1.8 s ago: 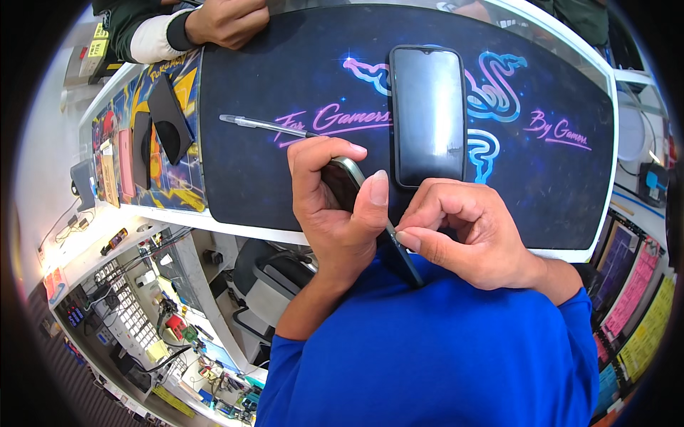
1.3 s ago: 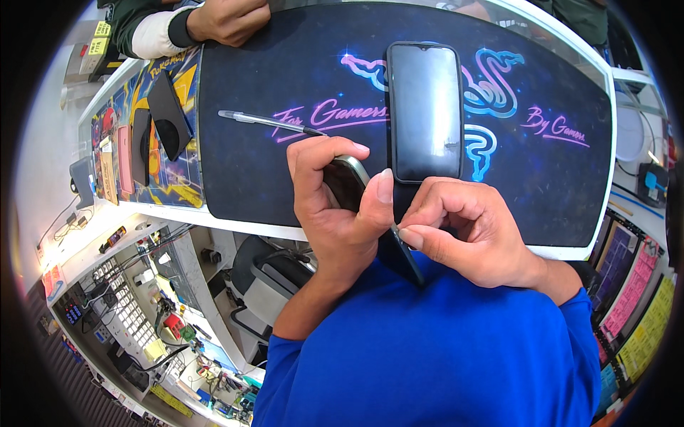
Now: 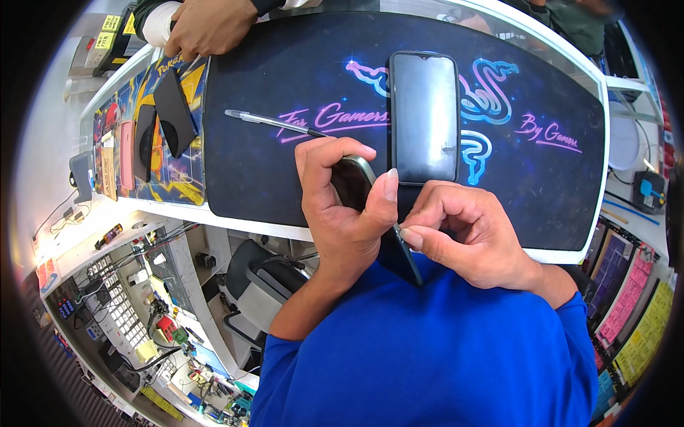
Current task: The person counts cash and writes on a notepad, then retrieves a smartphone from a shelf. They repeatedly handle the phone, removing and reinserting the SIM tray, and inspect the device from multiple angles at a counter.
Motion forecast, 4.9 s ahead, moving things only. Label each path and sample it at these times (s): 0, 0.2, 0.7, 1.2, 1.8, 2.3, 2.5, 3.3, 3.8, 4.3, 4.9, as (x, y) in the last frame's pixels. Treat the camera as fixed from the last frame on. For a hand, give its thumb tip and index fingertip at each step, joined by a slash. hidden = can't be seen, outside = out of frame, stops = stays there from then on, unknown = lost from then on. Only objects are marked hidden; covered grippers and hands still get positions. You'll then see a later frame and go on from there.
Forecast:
green smartphone: (378, 220) (378, 221) (378, 220) (354, 202) (350, 198) (355, 195) (353, 190) (436, 175) (214, 279) (200, 300) (194, 312)
SIM ejector pin with red tag and pink strap: hidden hidden hidden hidden hidden hidden hidden hidden hidden (249, 139) (236, 237)
left hand: (391, 181)/(361, 151) (393, 180)/(362, 150) (393, 179)/(363, 148) (321, 129)/(323, 118) (309, 121)/(311, 108) (284, 130)/(306, 109) (271, 138)/(298, 112) (457, 214)/(415, 93) (193, 289)/(197, 242) (186, 302)/(191, 273) (182, 317)/(185, 283)
right hand: (411, 240)/(416, 243) (412, 239)/(418, 243) (413, 237)/(416, 242) (404, 280)/(382, 227) (399, 290)/(375, 223) (413, 268)/(386, 211) (417, 258)/(389, 208) (460, 168)/(431, 201) (359, 277)/(341, 266) (255, 166)/(250, 159) (231, 251)/(235, 244)

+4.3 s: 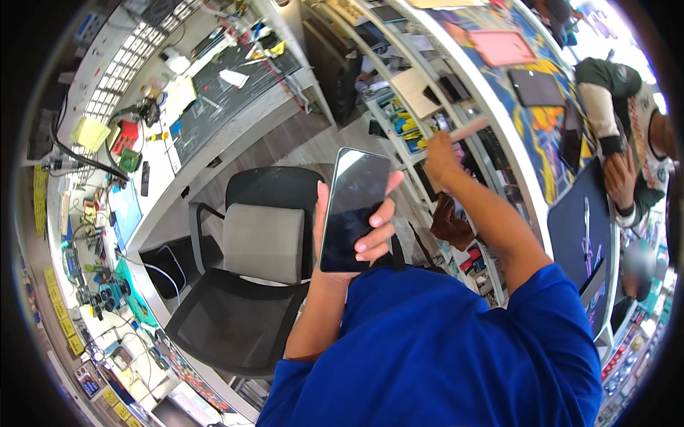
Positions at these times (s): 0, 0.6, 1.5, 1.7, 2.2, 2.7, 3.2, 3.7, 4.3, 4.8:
green smartphone: (355, 210) (290, 202) (538, 216) (543, 199) (521, 167) (524, 178) (518, 157) (519, 150) (518, 143) (518, 140)
SIM ejector pin with red tag and pink strap: (454, 137) (378, 181) (568, 229) (559, 218) (537, 195) (540, 198) (550, 187) (564, 186) (566, 189) (551, 166)
left hand: (313, 183)/(397, 177) (253, 183)/(327, 159) (552, 187)/(549, 191) (558, 185)/(549, 172) (535, 156)/(528, 161) (545, 170)/(552, 173) (541, 141)/(528, 131) (544, 167)/(513, 102) (534, 170)/(512, 93) (523, 171)/(518, 85)
right hand: (429, 152)/(430, 143) (359, 185)/(357, 181) (584, 217)/(567, 200) (575, 203)/(558, 189) (539, 180)/(549, 136) (538, 179)/(540, 150) (559, 163)/(553, 167) (556, 171)/(558, 168) (558, 173)/(561, 169) (553, 168)/(559, 166)

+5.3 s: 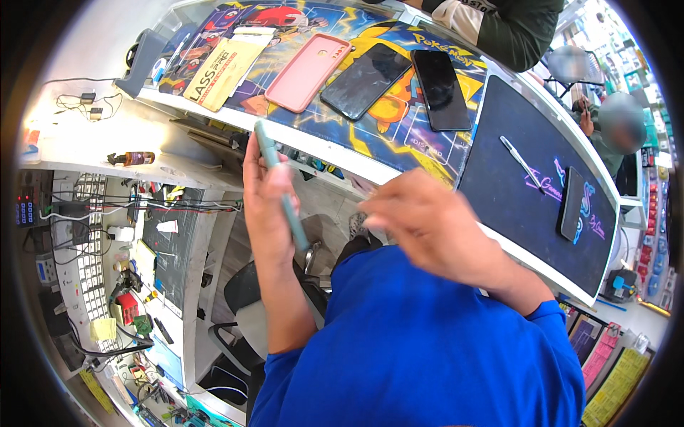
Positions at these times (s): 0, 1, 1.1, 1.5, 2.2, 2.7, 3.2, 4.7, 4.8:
green smartphone: (281, 186) (561, 230) (563, 227) (551, 212) (530, 189) (529, 189) (535, 190) (523, 164) (523, 164)
clear ballpoint pen: (523, 163) (528, 121) (533, 123) (544, 126) stops
left hand: (278, 171)/(265, 136) (503, 121)/(502, 112) (511, 124)/(512, 113) (549, 181)/(542, 182) (525, 153)/(516, 157) (520, 147)/(512, 153) (514, 149)/(507, 144) (528, 92)/(538, 104) (528, 91)/(539, 105)
right hand: (380, 219)/(374, 199) (571, 226)/(561, 209) (572, 223)/(562, 208) (556, 212)/(550, 197) (546, 163)/(532, 157) (544, 162)/(530, 156) (552, 166)/(538, 155) (537, 225)/(545, 202) (536, 225)/(544, 205)

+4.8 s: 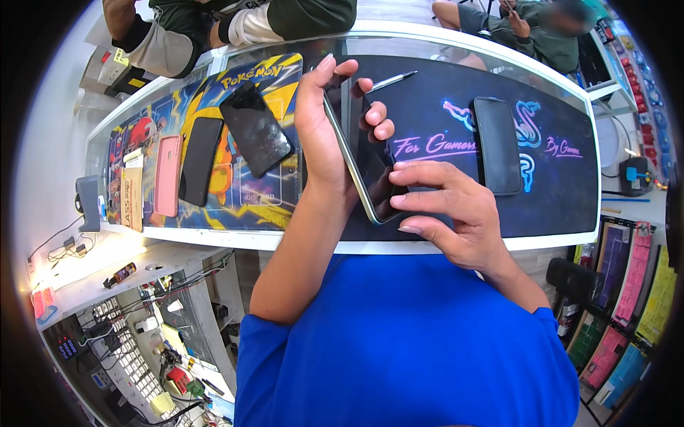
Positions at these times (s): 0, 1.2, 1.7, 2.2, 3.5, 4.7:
green smartphone: (363, 153) (370, 152) (374, 148) (374, 144) stops
left hand: (317, 66)/(357, 62) (345, 60)/(364, 59) (355, 58)/(368, 57) (358, 53)/(368, 51) (314, 59)/(363, 49) (329, 55)/(367, 52)
right hand: (405, 225)/(397, 200) (411, 223)/(404, 216) (413, 223)/(404, 218) (411, 223)/(404, 216) (405, 192)/(401, 187) (401, 193)/(403, 194)

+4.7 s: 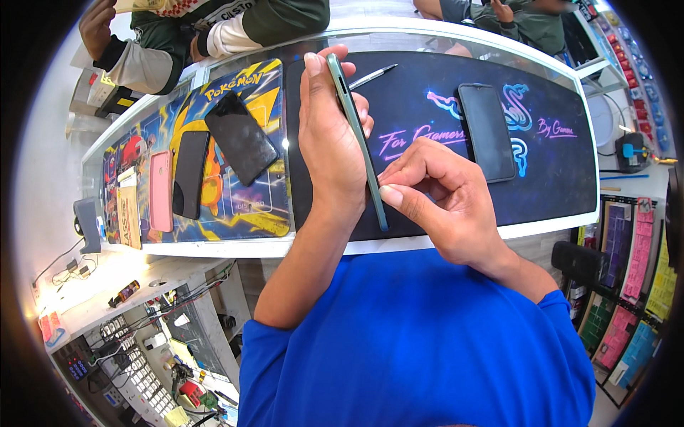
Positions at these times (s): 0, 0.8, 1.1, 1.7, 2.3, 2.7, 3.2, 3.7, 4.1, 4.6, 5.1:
green smartphone: (360, 142) (365, 150) (399, 133) (406, 162) (402, 167) (402, 171) (414, 165) (405, 182) (398, 190) (397, 178) (367, 192)
left hand: (302, 59)/(343, 53) (311, 74)/(368, 62) (364, 89)/(366, 51) (361, 142)/(356, 82) (368, 161)/(358, 90) (351, 143)/(355, 106) (360, 161)/(376, 135) (349, 195)/(367, 178) (346, 204)/(364, 187) (348, 190)/(369, 166) (325, 203)/(351, 174)
right hand: (389, 194)/(391, 194) (395, 104)/(383, 82) (402, 112)/(380, 106) (406, 127)/(400, 68) (409, 125)/(393, 77) (400, 149)/(395, 87) (407, 180)/(420, 113) (404, 198)/(410, 155) (399, 203)/(391, 161) (387, 204)/(380, 166) (386, 218)/(398, 190)

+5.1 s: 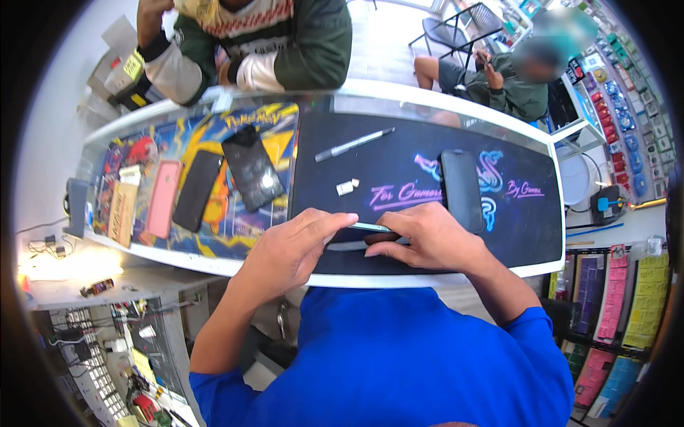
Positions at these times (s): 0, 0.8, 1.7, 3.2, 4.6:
green smartphone: (361, 234) (353, 261) (361, 260) (373, 240) (382, 239)
left hand: (326, 238)/(353, 216) (322, 259)/(338, 249) (323, 272)/(323, 264) (329, 251)/(343, 229) (351, 238)/(367, 209)
right hand: (374, 257)/(386, 236) (372, 266)/(393, 253) (371, 264)/(391, 249) (373, 255)/(376, 238) (389, 257)/(393, 236)

